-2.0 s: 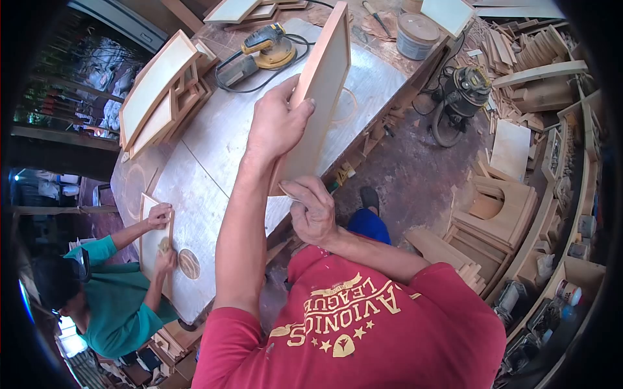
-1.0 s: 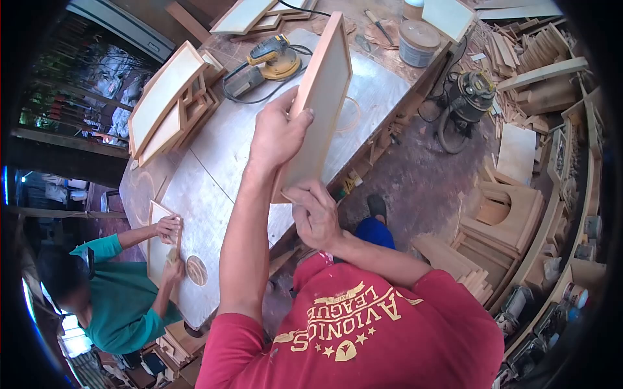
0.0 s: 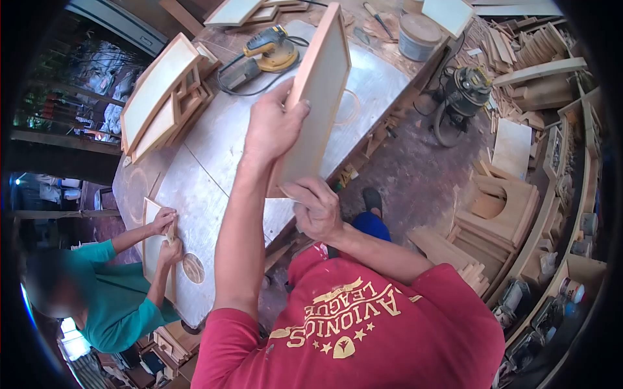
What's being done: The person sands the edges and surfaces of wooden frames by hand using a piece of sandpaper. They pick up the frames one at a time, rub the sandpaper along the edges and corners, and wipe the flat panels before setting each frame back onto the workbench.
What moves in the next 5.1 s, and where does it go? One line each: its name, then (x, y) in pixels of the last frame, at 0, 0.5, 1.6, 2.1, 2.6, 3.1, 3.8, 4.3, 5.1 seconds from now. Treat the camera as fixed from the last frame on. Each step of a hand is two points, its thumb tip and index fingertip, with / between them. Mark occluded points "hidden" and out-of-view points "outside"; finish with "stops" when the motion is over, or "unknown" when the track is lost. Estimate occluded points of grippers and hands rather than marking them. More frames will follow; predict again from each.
wooden frame with pale panel: (317, 99) (318, 100) (310, 103) (299, 105) (311, 118) (306, 50) (348, 11) (350, 5) (349, 28)
folded piece of sandpaper: (289, 193) (301, 194) (289, 194) (318, 195) (317, 183) (369, 110) (350, 93) (332, 52) (345, 62)
left hand: (306, 104)/(298, 82) (308, 101)/(299, 78) (303, 106)/(298, 83) (298, 103)/(290, 84) (302, 189)/(289, 178) (292, 8)/(276, 10) outside outside outside
right hand: (301, 198)/(287, 185) (306, 199)/(296, 186) (299, 201)/(283, 185) (323, 203)/(310, 186) (322, 190)/(308, 181) (366, 111)/(360, 110) (351, 92)/(339, 78) (333, 63)/(315, 39) (342, 72)/(316, 46)

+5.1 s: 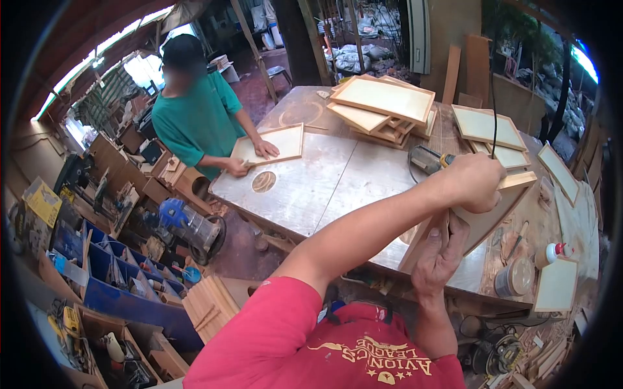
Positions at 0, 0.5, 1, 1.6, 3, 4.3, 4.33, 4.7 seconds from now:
folded piece of sandpaper: (443, 230) (439, 241) (412, 264) (413, 263) (438, 233) (436, 235) (438, 230) (416, 265)
left hand: (490, 196)/(492, 184) (494, 200)/(495, 186) (496, 194)/(494, 174) (494, 190)/(493, 168) (495, 192)/(493, 169) (493, 188)/(491, 168) stops
right hand: (437, 231)/(445, 210) (433, 243)/(442, 224) (410, 269)/(414, 260) (411, 266)/(417, 254) (434, 242)/(444, 223) (435, 244)/(443, 225) (436, 242)/(444, 222) (416, 267)/(420, 254)

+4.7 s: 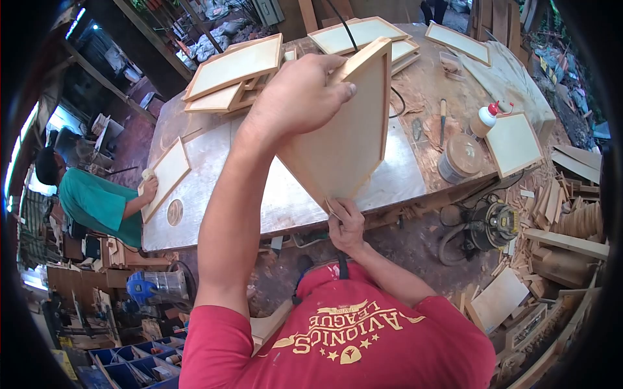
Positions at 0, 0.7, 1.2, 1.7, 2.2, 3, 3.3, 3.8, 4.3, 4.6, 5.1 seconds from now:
wooden frame with pale panel: (343, 128) (345, 132) (341, 137) (340, 136) (336, 132) (339, 139) (356, 124) (341, 142) (365, 157) (358, 155) (366, 158)
folded piece of sandpaper: (333, 209) (335, 213) (342, 222) (340, 218) (333, 204) (337, 209) (344, 214) (379, 211) (360, 215) (342, 221) (337, 235)
left hand: (345, 86)/(337, 67) (348, 88)/(340, 69) (351, 90)/(338, 68) (343, 84)/(335, 62) (340, 84)/(335, 65) (300, 126)/(311, 90) (333, 198)/(326, 183) (327, 145)/(325, 122) (356, 155)/(357, 130) (340, 156)/(341, 132) (358, 169)/(353, 136)
right hand: (336, 211)/(330, 197) (339, 220)/(336, 202) (343, 230)/(340, 214) (340, 224)/(337, 209) (334, 209)/(326, 189) (336, 205)/(331, 189) (343, 207)/(336, 193) (378, 202)/(371, 187) (359, 213)/(356, 202) (340, 221)/(336, 214) (337, 234)/(332, 226)

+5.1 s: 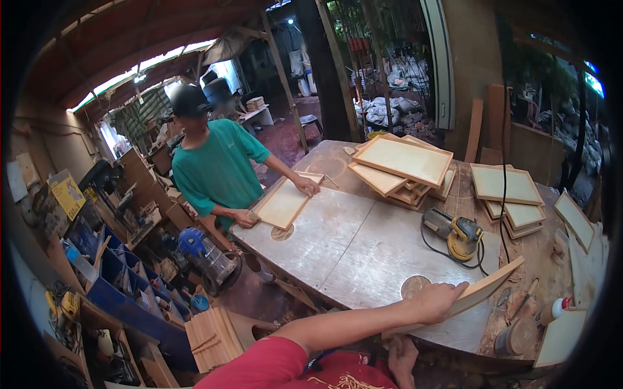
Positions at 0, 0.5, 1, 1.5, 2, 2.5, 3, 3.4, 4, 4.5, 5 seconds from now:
wooden frame with pale panel: (459, 303) (459, 301) (462, 304) (465, 298) (467, 293) (465, 295) (466, 295) (470, 293) stops
left hand: (449, 308)/(462, 282) (451, 302)/(462, 278) (451, 306)/(466, 281) (458, 303)/(484, 274) (458, 298)/(483, 270) (459, 302)/(483, 274) (460, 300)/(485, 274) (461, 302)/(486, 277) stops

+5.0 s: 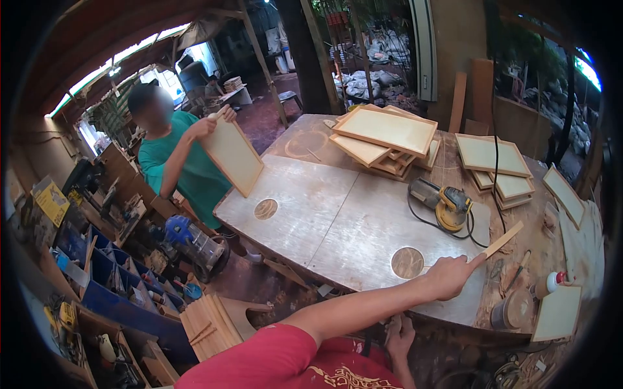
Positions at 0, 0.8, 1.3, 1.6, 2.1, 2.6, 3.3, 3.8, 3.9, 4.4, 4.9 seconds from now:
folded piece of sandpaper: (393, 327) (401, 324) (403, 322) (401, 322) (407, 320) (399, 321) stops
right hand: (396, 322)/(395, 314) (396, 324)/(402, 309) (399, 319)/(407, 301) (399, 320)/(404, 304) (399, 322)/(410, 304) (395, 325)/(402, 309) (397, 322)/(402, 309) (395, 323)/(402, 311) (395, 323)/(401, 311) (397, 321)/(402, 306) (398, 322)/(408, 304)

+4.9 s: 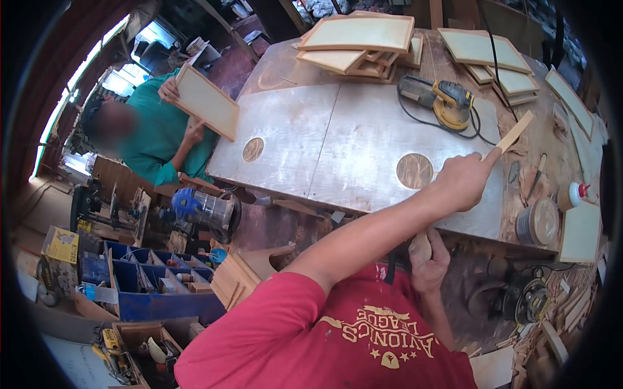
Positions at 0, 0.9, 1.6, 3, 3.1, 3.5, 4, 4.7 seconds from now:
wooden frame with pale panel: (482, 165) (480, 163) (483, 164) (473, 184) (474, 183) (474, 184) (475, 184) (480, 170)
folded piece of sandpaper: (420, 247) (418, 248) (421, 251) (428, 236) (428, 236) (428, 237) (429, 247) (419, 234)
left hand: (473, 182)/(493, 149) (470, 181)/(490, 146) (476, 181)/(495, 149) (432, 114)/(411, 82) (437, 150)/(416, 108) (360, 88)/(352, 69) (360, 75)/(353, 64) (475, 196)/(493, 159)
right hand: (415, 245)/(422, 222) (412, 245)/(419, 225) (413, 245)/(423, 228) (408, 224)/(438, 214) (407, 224)/(437, 213) (408, 227)/(437, 217) (410, 233)/(440, 225) (407, 228)/(428, 213)

